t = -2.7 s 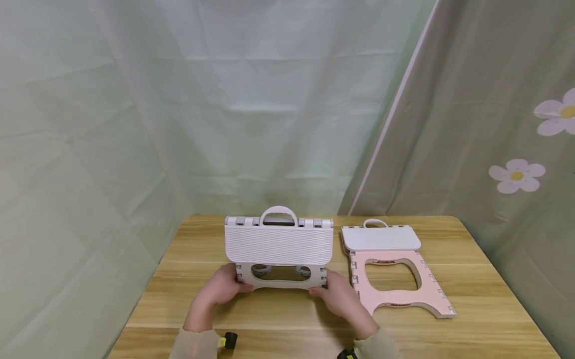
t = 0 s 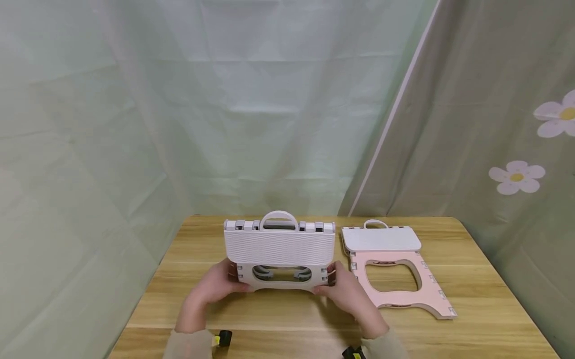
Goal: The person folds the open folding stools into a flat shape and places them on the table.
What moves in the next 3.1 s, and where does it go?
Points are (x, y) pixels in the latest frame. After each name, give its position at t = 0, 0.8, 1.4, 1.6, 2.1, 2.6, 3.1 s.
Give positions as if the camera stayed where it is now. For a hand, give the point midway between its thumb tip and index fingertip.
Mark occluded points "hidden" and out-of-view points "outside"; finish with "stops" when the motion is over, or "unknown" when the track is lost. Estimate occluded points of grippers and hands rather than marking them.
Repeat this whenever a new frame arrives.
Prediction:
white folding stool: (280, 254) (279, 254) (280, 254) (281, 252) (281, 259) (283, 270) hidden
left hand: (239, 279) (238, 277) (239, 278) (240, 280) (236, 289) (237, 295) unknown
right hand: (310, 281) (308, 281) (306, 279) (307, 281) (308, 293) (309, 301) unknown

